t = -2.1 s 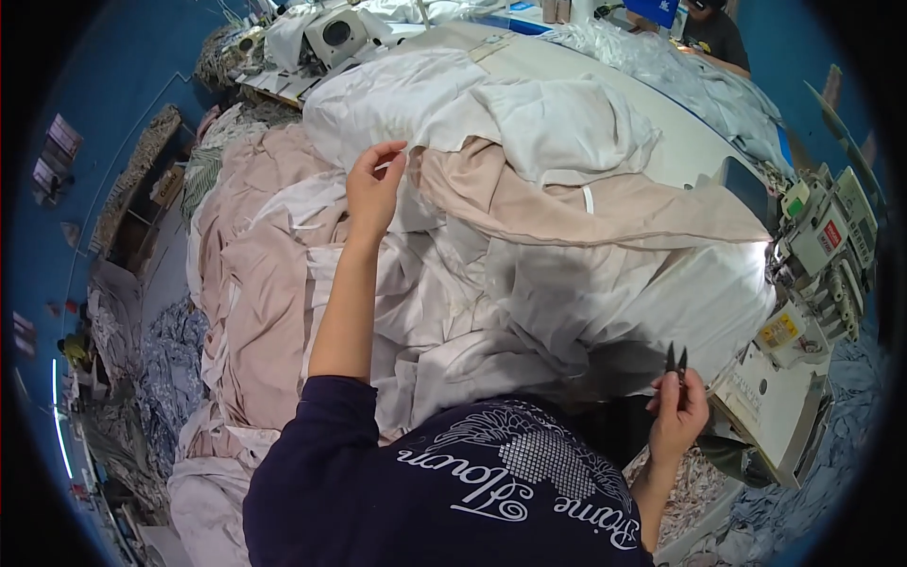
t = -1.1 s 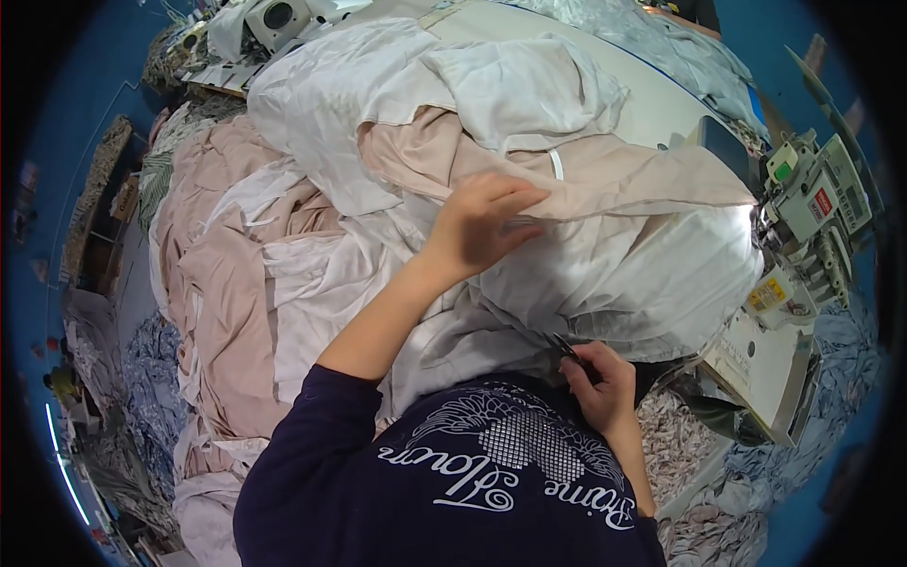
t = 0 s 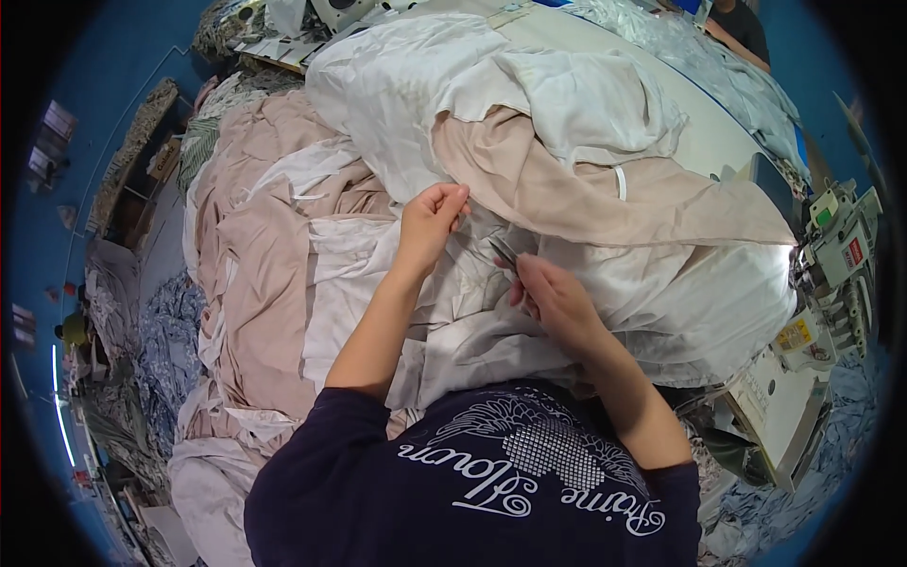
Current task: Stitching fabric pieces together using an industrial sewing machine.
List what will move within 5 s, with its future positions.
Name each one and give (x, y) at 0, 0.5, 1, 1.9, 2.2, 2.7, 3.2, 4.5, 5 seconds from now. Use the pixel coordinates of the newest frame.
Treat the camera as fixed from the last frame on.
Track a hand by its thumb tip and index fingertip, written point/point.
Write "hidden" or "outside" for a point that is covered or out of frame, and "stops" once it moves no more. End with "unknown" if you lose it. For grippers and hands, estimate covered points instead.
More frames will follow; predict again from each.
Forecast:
red and black thread snips: (507, 259) (466, 215) (473, 227) (774, 443) (778, 427) stops
large white and pink fabric cover: (546, 227) (540, 216) (551, 189) (634, 250) (633, 242) (639, 235) (680, 246) (720, 220) (734, 209)
left hand: (463, 187)/(467, 198) (443, 207)/(446, 209) (460, 223)/(460, 224) (554, 219)/(557, 214) (557, 167)/(556, 155) (572, 230)/(578, 231) (586, 232)/(606, 198) (703, 40)/(703, 23) unknown
right hand: (520, 267)/(504, 272) (472, 216)/(464, 238) (484, 232)/(474, 250) (773, 400)/(789, 392) (761, 391)/(758, 388) (766, 336)/(760, 330) (772, 319)/(758, 321) (763, 316)/(757, 322) (763, 318)/(759, 323)

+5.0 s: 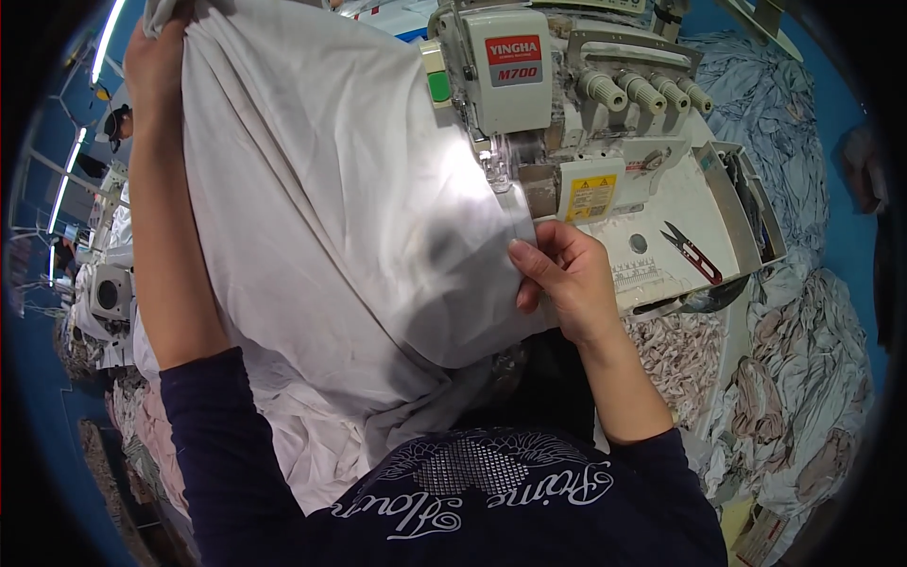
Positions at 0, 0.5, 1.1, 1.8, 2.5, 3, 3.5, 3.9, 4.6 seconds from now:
large white and pink fabric cover: (347, 234) (339, 230) (353, 268) (351, 272) (339, 253) (314, 244) (314, 242) (350, 224) (319, 231)
right hand: (515, 247)/(522, 250) (509, 251)/(513, 252) (511, 246)/(515, 249) (511, 248)/(515, 249) (512, 249)/(517, 250) (509, 250)/(511, 248) (524, 240)/(519, 241) (508, 250)/(511, 249) (520, 252)/(527, 226)

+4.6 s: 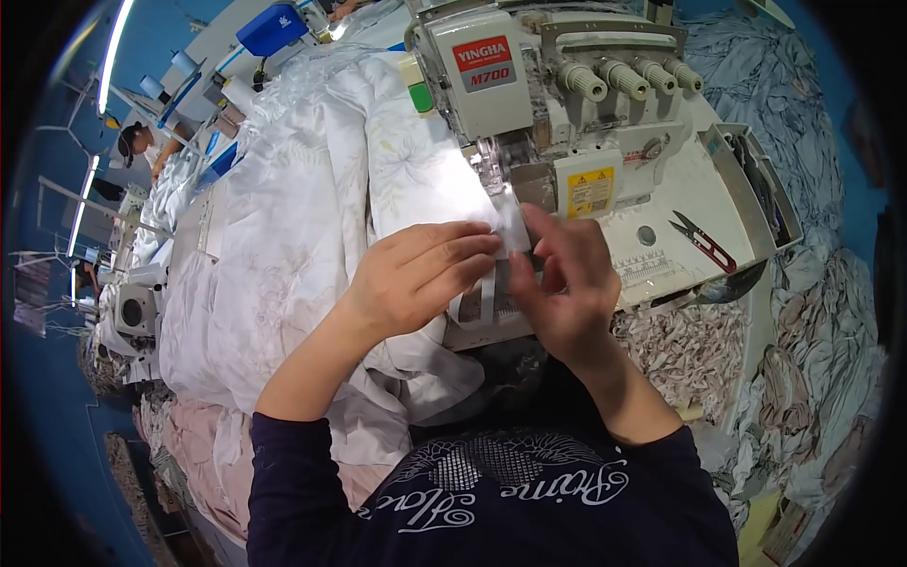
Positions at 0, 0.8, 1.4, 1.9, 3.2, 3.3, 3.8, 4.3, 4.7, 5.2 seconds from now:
large white and pink fabric cover: (326, 241) (300, 265) (284, 287) (282, 311) (310, 273) (308, 275) (322, 285) (351, 279) (312, 282) (306, 323)
left hand: (470, 275)/(484, 258) (415, 176)/(410, 162) (409, 226)/(423, 215) (440, 256)/(454, 236) (440, 255)/(472, 216) (439, 254)/(473, 216) (413, 199)/(450, 167) (387, 123)/(410, 99) (375, 137)/(362, 95) (447, 417)/(445, 404)
right hand: (522, 251)/(526, 225) (420, 343)/(418, 330) (483, 336)/(494, 296) (548, 341)/(541, 316) (528, 262)/(528, 266) (529, 261)/(529, 266) (517, 250)/(520, 256) (518, 248)/(522, 256) (529, 232)/(531, 236) (552, 337)/(558, 316)

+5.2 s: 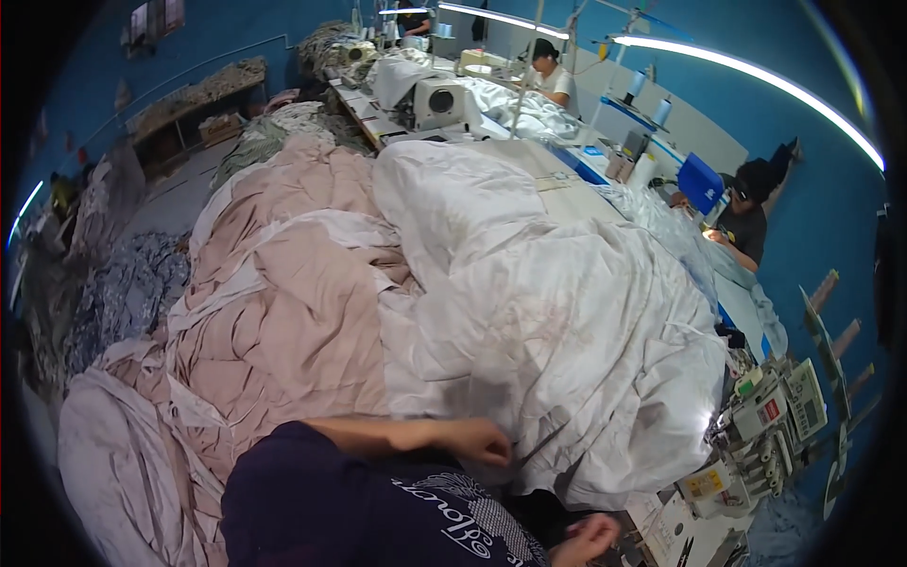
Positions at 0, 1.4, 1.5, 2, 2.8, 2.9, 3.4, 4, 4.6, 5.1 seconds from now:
large white and pink fabric cover: (546, 326) (463, 338) (489, 346) (640, 428) (577, 379) (576, 374) (587, 376) (563, 366) (609, 381) (630, 397)
left hand: (499, 465)/(506, 460) (665, 352)/(674, 375) (785, 326)/(796, 347) (759, 100)/(794, 157) (573, 279)/(571, 252) (551, 260)/(548, 237) (502, 246)/(519, 214) (529, 244)/(528, 239) (513, 334)/(512, 326) (548, 326)/(545, 318)
right hand: (591, 512)/(599, 509) (425, 431)/(437, 407) (424, 393)/(425, 379) (768, 527)/(779, 512) outside (517, 549)/(537, 548) (536, 493)/(552, 472) (592, 516)/(603, 514) (681, 461)/(668, 462) (675, 463)/(668, 464)

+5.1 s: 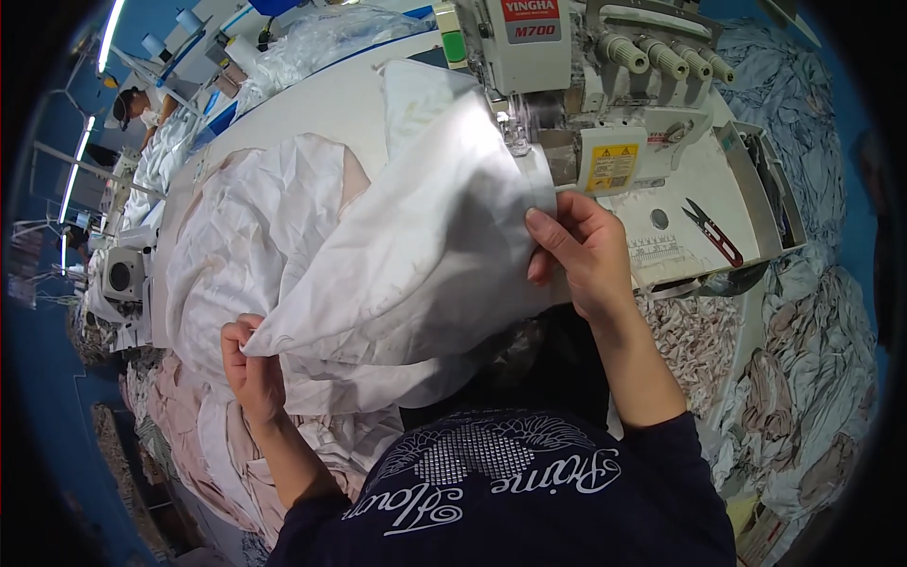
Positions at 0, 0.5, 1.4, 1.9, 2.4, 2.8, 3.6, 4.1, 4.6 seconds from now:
large white and pink fabric cover: (376, 262) (372, 251) (352, 212) (368, 201) (374, 234) (377, 223) (374, 230) (368, 204) (385, 196)
left hand: (260, 340)/(251, 341) (215, 270)/(210, 286) (138, 49)/(144, 36) (183, 68)/(179, 67) (269, 193)/(267, 174) (236, 55)/(229, 40) (304, 205)/(301, 193) (211, 31)/(206, 21) (286, 118)/(270, 93)

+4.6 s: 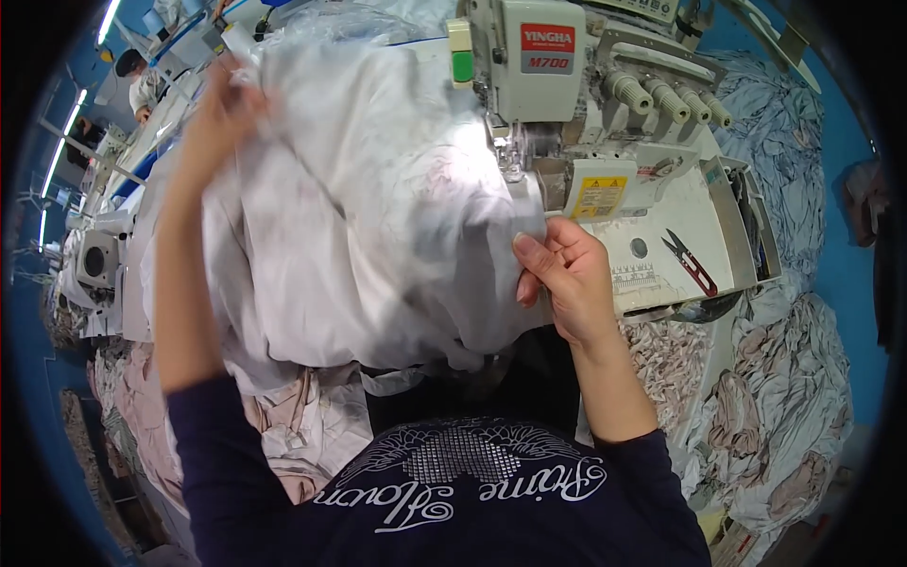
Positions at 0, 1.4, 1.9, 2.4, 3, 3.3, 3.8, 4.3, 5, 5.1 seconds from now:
large white and pink fabric cover: (361, 213) (355, 249) (351, 242) (330, 222) (353, 247) (350, 245) (329, 224) (304, 223) (340, 221) (339, 213)
left hand: (263, 122)/(250, 93) (271, 226)/(268, 218) (189, 68)/(184, 64) (162, 29)/(166, 21) (261, 174)/(254, 171) (192, 85)/(184, 85) outside/(130, 2) unknown

